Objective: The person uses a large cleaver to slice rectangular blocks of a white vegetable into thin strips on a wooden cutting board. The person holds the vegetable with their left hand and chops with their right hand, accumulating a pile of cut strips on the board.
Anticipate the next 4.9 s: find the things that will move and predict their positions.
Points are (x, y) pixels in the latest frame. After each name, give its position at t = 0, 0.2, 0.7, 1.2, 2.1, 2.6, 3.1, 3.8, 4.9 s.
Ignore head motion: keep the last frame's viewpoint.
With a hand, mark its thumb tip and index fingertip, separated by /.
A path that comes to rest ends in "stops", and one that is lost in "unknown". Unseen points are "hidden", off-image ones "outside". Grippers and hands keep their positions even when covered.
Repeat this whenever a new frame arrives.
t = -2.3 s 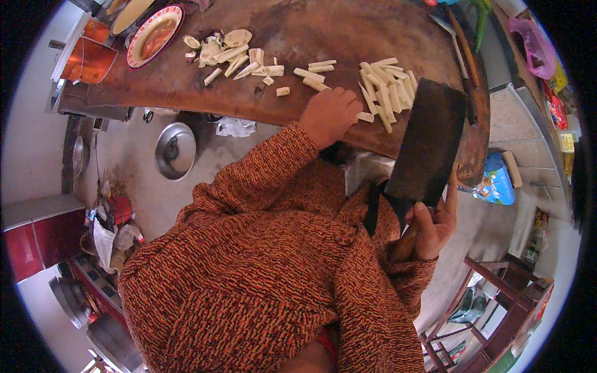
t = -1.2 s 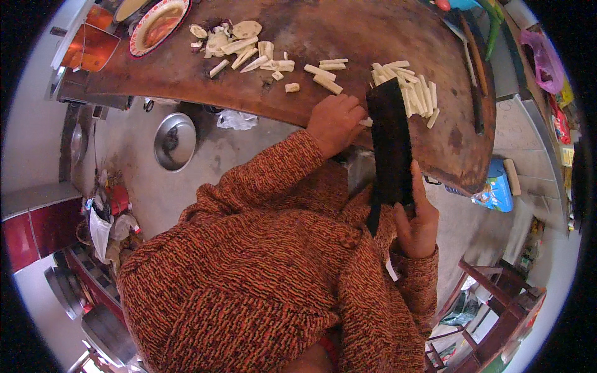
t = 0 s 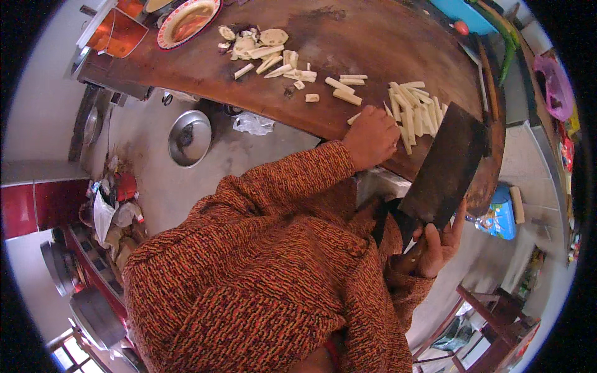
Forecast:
large dark cleaver: (444, 172) (444, 171) (447, 174) (459, 181) (454, 183) (434, 171) (405, 167) (401, 186) (396, 188)
white vegetable strip: hidden hidden (366, 125) (366, 125) (366, 125) (366, 125) (366, 125) (374, 129) (371, 112)
long white vegetable strip: (389, 112) (389, 112) (389, 112) (396, 127) (406, 151) (371, 137) (359, 142) (374, 146) (367, 128)
left hand: (393, 146)/(392, 136) (385, 145)/(387, 138) (322, 80)/(318, 73) (396, 135)/(408, 124) (401, 147)/(406, 141) (363, 140)/(367, 131) (361, 150)/(358, 135) (369, 153)/(367, 142) (363, 132)/(361, 123)
right hand: (430, 225)/(459, 197) (431, 225)/(461, 199) (433, 226)/(461, 202) (441, 232)/(470, 210) (438, 232)/(467, 210) (421, 226)/(453, 197) (406, 227)/(428, 187) (406, 245)/(425, 206) (402, 243)/(422, 201)

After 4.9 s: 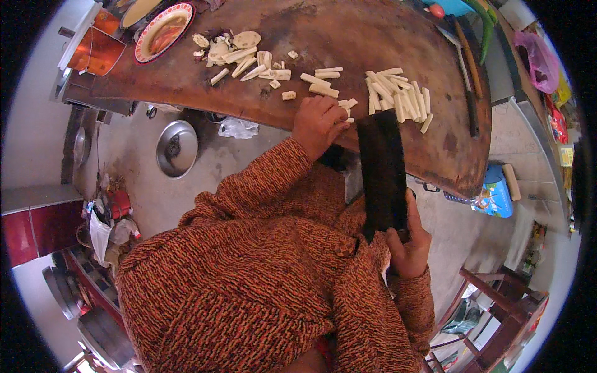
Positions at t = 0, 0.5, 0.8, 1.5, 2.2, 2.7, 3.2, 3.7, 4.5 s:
large dark cleaver: (383, 177) (407, 163) (427, 165) (439, 172) (444, 175) (441, 174) (440, 178) (441, 185) (447, 195)
white vegetable strip: (351, 104) (349, 100) (349, 100) (349, 100) (349, 100) (349, 100) (352, 89) hidden hidden
long white vegetable strip: (349, 120) hidden hidden hidden hidden (333, 112) hidden hidden hidden
short white vegetable strip: (327, 75) (327, 75) (327, 75) (327, 75) (327, 75) (327, 75) (342, 71) hidden hidden
left hand: (346, 125)/(343, 116) (353, 127)/(352, 111) (368, 138)/(367, 121) (359, 133)/(361, 123) (338, 106)/(337, 98) (335, 118)/(328, 89) (350, 95)/(336, 63) (385, 85)/(384, 66) (385, 73)/(378, 63)
right hand: (395, 232)/(411, 188) (410, 220)/(429, 184) (423, 223)/(444, 189) (434, 227)/(455, 197) (435, 230)/(457, 199) (433, 231)/(454, 199) (431, 234)/(453, 203) (430, 234)/(450, 208) (432, 239)/(453, 217)

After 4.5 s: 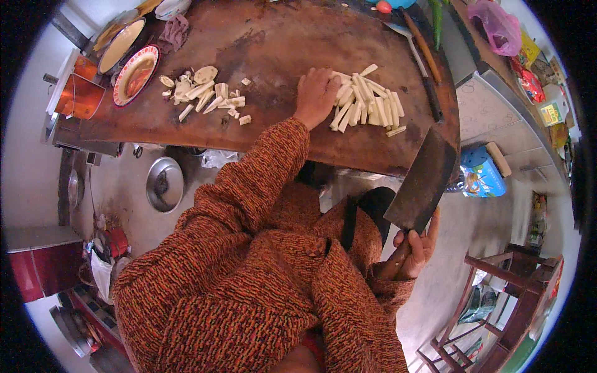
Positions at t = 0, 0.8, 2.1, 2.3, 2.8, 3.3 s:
large dark cleaver: (421, 186) (421, 189) (402, 178) stops
slender white vegetable piece: (396, 131) (395, 132) (321, 125) (318, 131) (320, 132) (323, 130)
left hand: (336, 81)/(330, 72) (389, 143)/(385, 133) (314, 134)/(308, 136) (313, 137)/(304, 137) (315, 138)/(314, 129) (321, 132)/(318, 125)
right hand: (412, 233)/(432, 207) (410, 236)/(430, 210) (400, 226)/(420, 199) stops

